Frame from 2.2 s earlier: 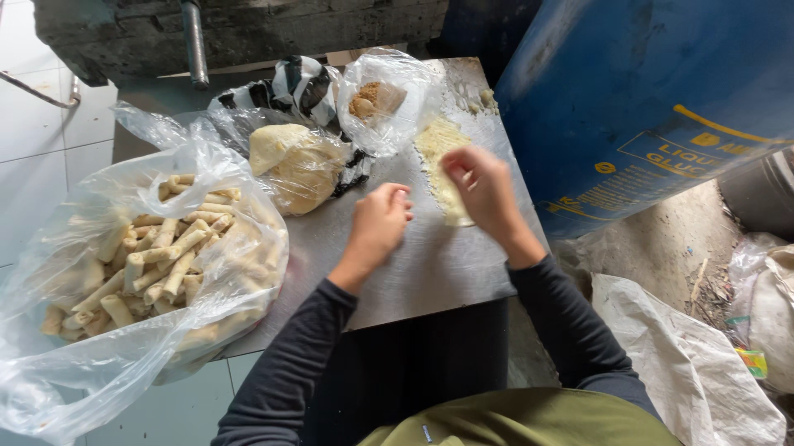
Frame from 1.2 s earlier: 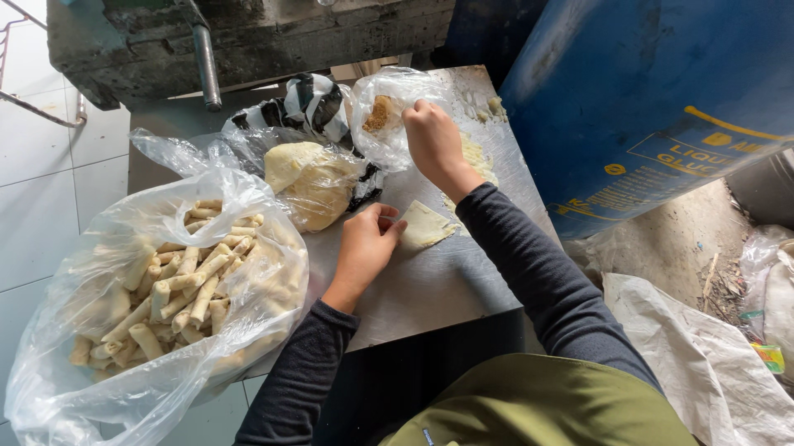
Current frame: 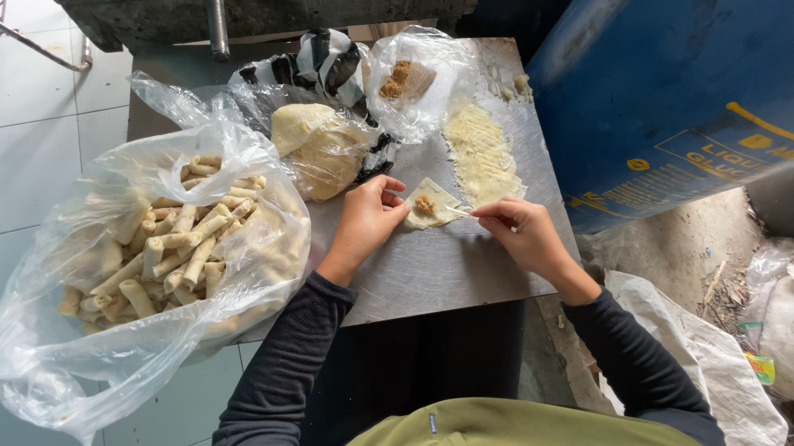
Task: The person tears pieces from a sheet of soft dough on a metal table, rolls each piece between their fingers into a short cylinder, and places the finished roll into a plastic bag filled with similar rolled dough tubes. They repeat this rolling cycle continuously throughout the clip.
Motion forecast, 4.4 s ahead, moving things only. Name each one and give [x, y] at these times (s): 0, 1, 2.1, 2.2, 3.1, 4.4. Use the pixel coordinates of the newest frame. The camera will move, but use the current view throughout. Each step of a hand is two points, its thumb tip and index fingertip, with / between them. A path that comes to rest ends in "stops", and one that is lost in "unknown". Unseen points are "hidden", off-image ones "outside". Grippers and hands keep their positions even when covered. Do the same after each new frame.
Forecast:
thin pale dough wrapper: [429, 206] [435, 203] [430, 199] [430, 200] [425, 197] [424, 187]
small clear plastic spoon: [457, 212] [445, 113] hidden hidden hidden hidden
left hand: [407, 206]/[402, 189] [404, 202]/[410, 190] [426, 212]/[419, 203] [428, 225]/[420, 205] [413, 186]/[416, 189] [421, 193]/[416, 187]
right hand: [481, 222]/[474, 214] [461, 130]/[462, 128] [437, 218]/[438, 203] [438, 218]/[436, 203] [429, 198]/[431, 194] [433, 190]/[439, 183]

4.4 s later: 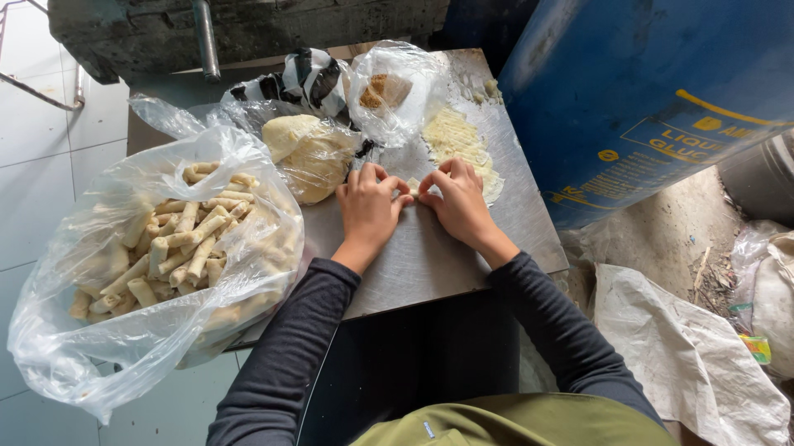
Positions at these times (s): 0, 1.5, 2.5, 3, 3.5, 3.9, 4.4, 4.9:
thin pale dough wrapper: hidden hidden [467, 207] [470, 207] [478, 187] [496, 137] [417, 205] [418, 206]
left hand: [408, 199]/[403, 194] [190, 209]/[154, 213] [462, 204]/[455, 200] [459, 205]/[458, 201] [455, 198]/[455, 198] [435, 182]/[439, 178] [399, 197]/[390, 192] [393, 198]/[392, 195]
right hand: [420, 195]/[425, 189] [485, 208]/[472, 204] [473, 216]/[476, 210] [484, 202]/[481, 200] [494, 175]/[491, 167] [498, 128]/[493, 130] [418, 126]/[420, 120] [411, 110]/[403, 104]

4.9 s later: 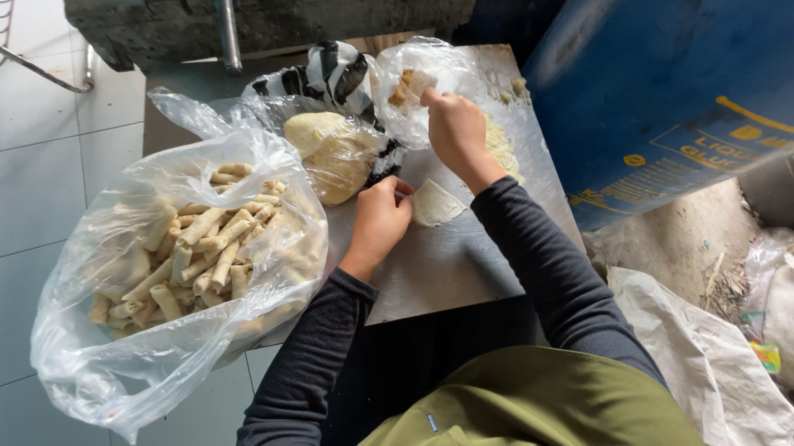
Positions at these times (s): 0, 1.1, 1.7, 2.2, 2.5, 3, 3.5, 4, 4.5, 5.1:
small clear plastic spoon: [419, 94] [425, 94] [459, 157] [458, 203] [455, 209] [469, 195] [467, 208] [441, 96] hidden hidden
left hand: [410, 196]/[408, 192] [414, 201]/[411, 196] [406, 204]/[405, 195] [406, 202]/[401, 190] [407, 200]/[401, 189] [404, 193]/[403, 187] [400, 194]/[400, 185] [405, 198]/[407, 183] [422, 205]/[414, 193] [425, 206]/[417, 204]
right hand: [431, 105]/[423, 99] [436, 89]/[430, 86] [495, 172]/[484, 166] [487, 208]/[478, 200] [494, 215]/[472, 206] [508, 205]/[490, 195] [505, 212]/[484, 205] [453, 100]/[456, 97] [457, 209]/[462, 202] [453, 202]/[456, 199]

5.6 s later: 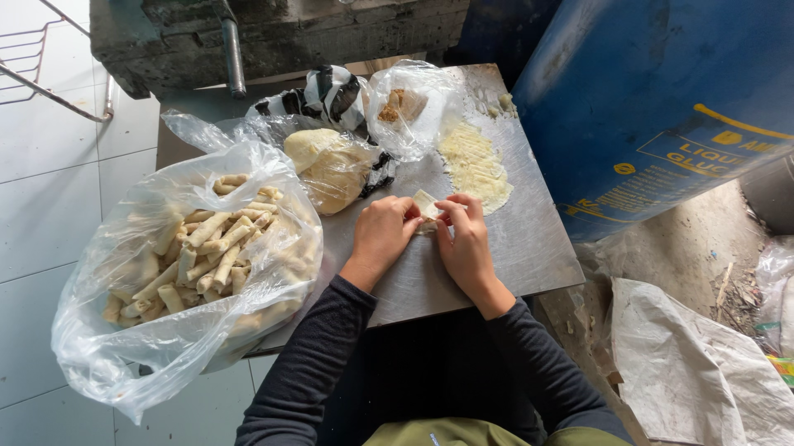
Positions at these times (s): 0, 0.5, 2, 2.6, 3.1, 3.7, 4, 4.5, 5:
thin pale dough wrapper: [427, 212] [423, 207] [423, 199] [424, 203] [425, 192] hidden hidden hidden hidden
thin pale dough wrapper: hidden hidden hidden hidden hidden hidden [469, 203] [488, 186] [433, 203]
left hand: [422, 219]/[413, 217] [420, 227]/[415, 215] [422, 204]/[416, 202] [419, 205]/[414, 203] [417, 170]/[408, 166] [197, 250]/[193, 265] [256, 236]/[232, 223] [464, 213]/[465, 195] [416, 199]/[414, 200]
right hand: [440, 223]/[437, 205] [432, 226]/[427, 214] [431, 209]/[436, 202] [432, 202]/[434, 198] [428, 158]/[439, 155] [487, 222]/[487, 211] [472, 209]/[474, 208] [498, 155]/[497, 158] [427, 154]/[427, 148]

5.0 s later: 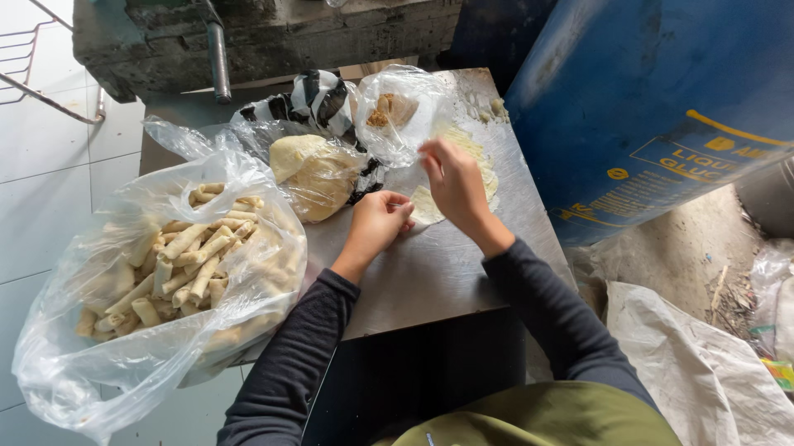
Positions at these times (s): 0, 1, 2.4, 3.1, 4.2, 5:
small clear plastic spoon: hidden [403, 119] [458, 217] [398, 103] [453, 211] [460, 217]
right hand: [418, 159]/[418, 152] [410, 116]/[404, 110] [494, 232]/[474, 217] [412, 104]/[402, 95] [477, 217]/[465, 209] [492, 229]/[476, 214]

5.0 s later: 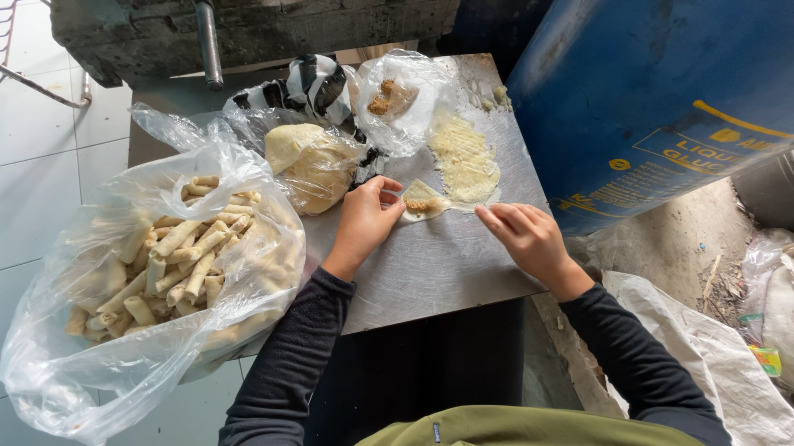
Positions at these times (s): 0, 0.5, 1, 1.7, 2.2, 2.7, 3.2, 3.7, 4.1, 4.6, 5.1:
thin pale dough wrapper: [423, 202] [427, 201] [432, 202] [429, 200] [423, 195] [419, 189] [421, 195] [421, 194] [422, 190] [419, 172] [419, 160]
small clear plastic spoon: [460, 208] [407, 95] [388, 113] [388, 113] [388, 113] hidden hidden hidden hidden hidden hidden
left hand: [403, 202]/[399, 188] [404, 202]/[405, 186] [421, 205]/[414, 196] [420, 207]/[415, 201] [421, 209]/[416, 210] [420, 193]/[416, 188] [418, 199]/[412, 201] [418, 199]/[413, 196] [415, 188]/[411, 187] [415, 162]/[406, 160] [420, 164]/[410, 161]
right hand: [492, 220]/[476, 205] [414, 99]/[420, 93] [456, 208]/[459, 200] [450, 200]/[451, 196] [431, 214]/[426, 202] [423, 196]/[429, 190] [431, 206]/[434, 201] [429, 202]/[433, 193] [427, 187]/[431, 181] [419, 153]/[428, 151] [451, 130]/[458, 133]

